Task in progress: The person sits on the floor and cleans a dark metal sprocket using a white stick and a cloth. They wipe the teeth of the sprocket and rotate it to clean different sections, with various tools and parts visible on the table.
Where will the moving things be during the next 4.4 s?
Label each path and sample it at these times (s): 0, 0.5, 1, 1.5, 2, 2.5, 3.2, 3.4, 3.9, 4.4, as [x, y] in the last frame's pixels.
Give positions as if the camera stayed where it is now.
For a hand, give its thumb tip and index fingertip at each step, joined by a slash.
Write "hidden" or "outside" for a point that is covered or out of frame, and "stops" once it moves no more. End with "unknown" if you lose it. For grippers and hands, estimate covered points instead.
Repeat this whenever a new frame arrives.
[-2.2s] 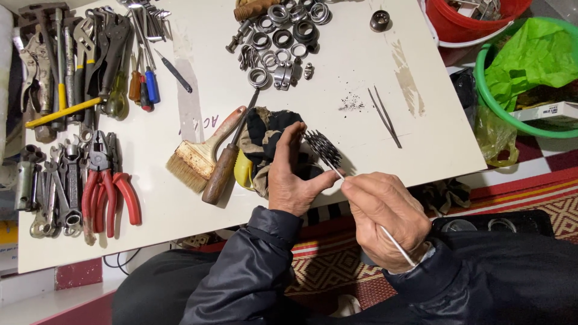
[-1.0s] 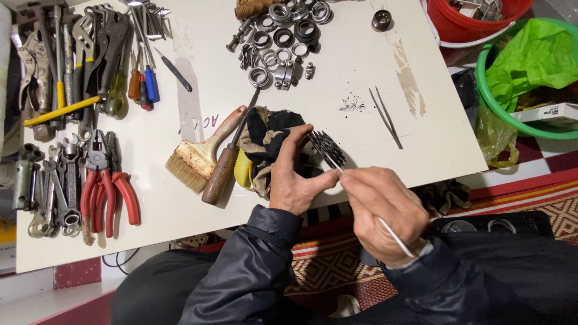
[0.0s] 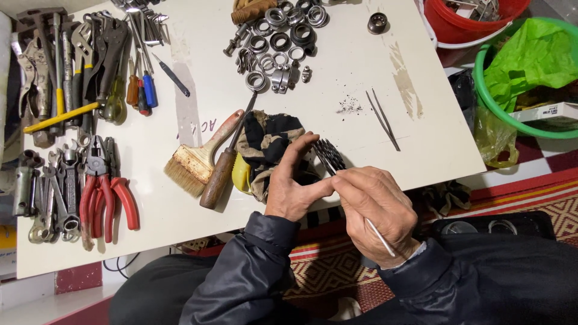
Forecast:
thin white stick: [358, 207] [364, 221] [370, 216] [356, 209] [351, 202] [358, 194] [360, 190] [361, 185] [372, 182] [371, 198]
right hand: [341, 181]/[330, 183] [345, 190]/[339, 188] [350, 187]/[345, 185] [342, 182]/[327, 184] [338, 177]/[323, 180] [340, 168]/[330, 170] [341, 162]/[333, 165] [341, 157]/[333, 158] [345, 157]/[346, 155] [341, 172]/[344, 170]

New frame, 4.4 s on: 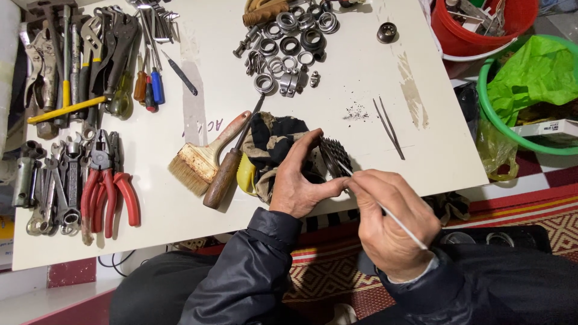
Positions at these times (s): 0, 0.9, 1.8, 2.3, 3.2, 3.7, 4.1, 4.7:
dark metal sprocket: [334, 158] [333, 161] [342, 174] [332, 168] [326, 170] stops
thin white stick: [382, 206] [369, 206] [380, 147] [396, 168] [369, 168] [372, 176] [371, 189] [378, 191]
left hand: [346, 180]/[320, 131] [347, 187]/[318, 133] [356, 202]/[336, 140] [349, 195]/[321, 138] [343, 198]/[316, 140] [344, 198]/[316, 141] [350, 197]/[321, 138] [349, 197]/[320, 139]
right hand: [353, 179]/[356, 177] [343, 173]/[341, 182] [351, 139]/[354, 142] [360, 155]/[366, 155] [338, 156]/[340, 155] [339, 161]/[341, 160] [334, 166]/[336, 171] [345, 168]/[351, 174]

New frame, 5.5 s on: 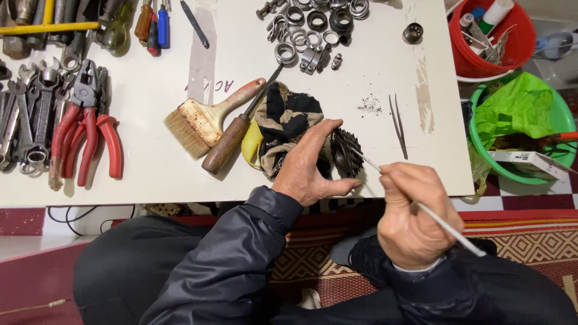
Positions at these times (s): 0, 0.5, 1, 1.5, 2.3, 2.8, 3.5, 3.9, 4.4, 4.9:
thin white stick: [417, 202] [422, 223] [407, 218] [394, 223] [394, 200] [396, 208] [390, 201] [395, 201] [396, 196] [399, 200]
right hand: [387, 174]/[395, 175] [390, 193]/[398, 191] [378, 187]/[385, 184] [377, 189]/[377, 188] [377, 165]/[373, 170] [374, 171]/[374, 176] [372, 165]/[369, 174] [376, 166]/[371, 172] [374, 162]/[373, 173] [370, 168]/[372, 178]

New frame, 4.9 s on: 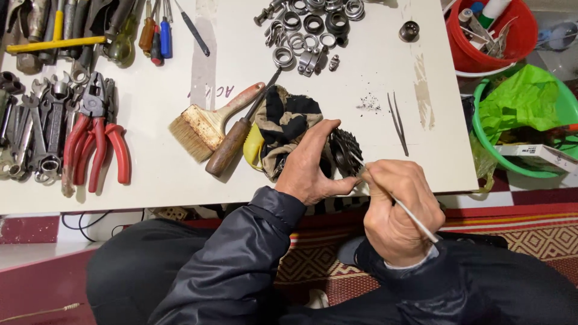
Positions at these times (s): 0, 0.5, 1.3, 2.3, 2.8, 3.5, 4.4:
thin white stick: [394, 197] [389, 199] [392, 202] [387, 211] [421, 208] [392, 210] [414, 197]
right hand: [365, 166]/[367, 176] [363, 168]/[365, 177] [371, 170]/[368, 176] [366, 176]/[363, 180] [391, 176]/[394, 175] [370, 172]/[368, 180] [388, 172]/[393, 174]

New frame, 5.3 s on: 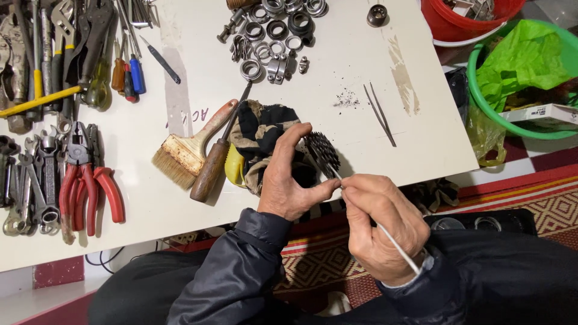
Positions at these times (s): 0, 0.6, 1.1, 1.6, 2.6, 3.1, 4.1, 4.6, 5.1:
dark metal sprocket: [322, 153] [318, 153] [320, 158] [320, 160] [322, 164] [322, 164] [328, 159] [328, 160] [329, 165]
thin white stick: [376, 220] [365, 222] [372, 215] [376, 210] [367, 213] [369, 209] [365, 230] [373, 216] [379, 209]
left hand: [335, 178]/[308, 129] [326, 173]/[306, 130] [343, 181]/[313, 130] [342, 184]/[317, 130] [341, 188]/[318, 137] [340, 188]/[318, 136] [339, 194]/[314, 129] [342, 194]/[315, 131] [346, 198]/[318, 130]
right hand: [347, 192]/[349, 194] [340, 195]/[339, 196] [344, 187]/[344, 196] [346, 182]/[349, 191] [334, 183]/[337, 193] [340, 176]/[343, 186] [342, 189]/[340, 198] [351, 182]/[348, 192] [351, 178]/[355, 188]

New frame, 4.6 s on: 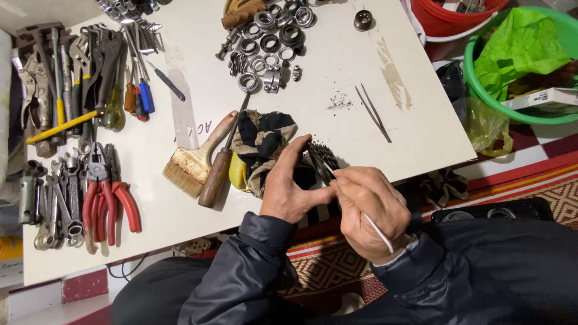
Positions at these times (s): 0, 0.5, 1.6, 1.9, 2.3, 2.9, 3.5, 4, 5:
dark metal sprocket: [322, 162] [323, 166] [318, 171] [318, 171] [318, 171] [285, 154] [263, 153] [283, 150] [284, 155]
thin white stick: [360, 209] [366, 202] [354, 189] [376, 189] [366, 186] [365, 155] [354, 169] [381, 158] [375, 172]
black and beige cloth: [263, 144] [263, 144] [263, 144] [263, 144] [263, 144] [265, 132] [259, 131] [234, 141] [234, 141]
left hand: [338, 192]/[309, 135] [342, 195]/[311, 133] [338, 199]/[310, 138] [339, 200]/[310, 137] [339, 200]/[307, 134] [297, 180]/[255, 129] [276, 172]/[233, 126] [300, 176]/[255, 122] [300, 182]/[266, 131]
right hand: [339, 178]/[337, 188] [338, 174]/[342, 184] [326, 166]/[330, 172] [340, 166]/[351, 175] [332, 162]/[335, 166] [347, 140]/[348, 143] [326, 165]/[328, 166] [347, 151]/[351, 146] [337, 160]/[339, 156]

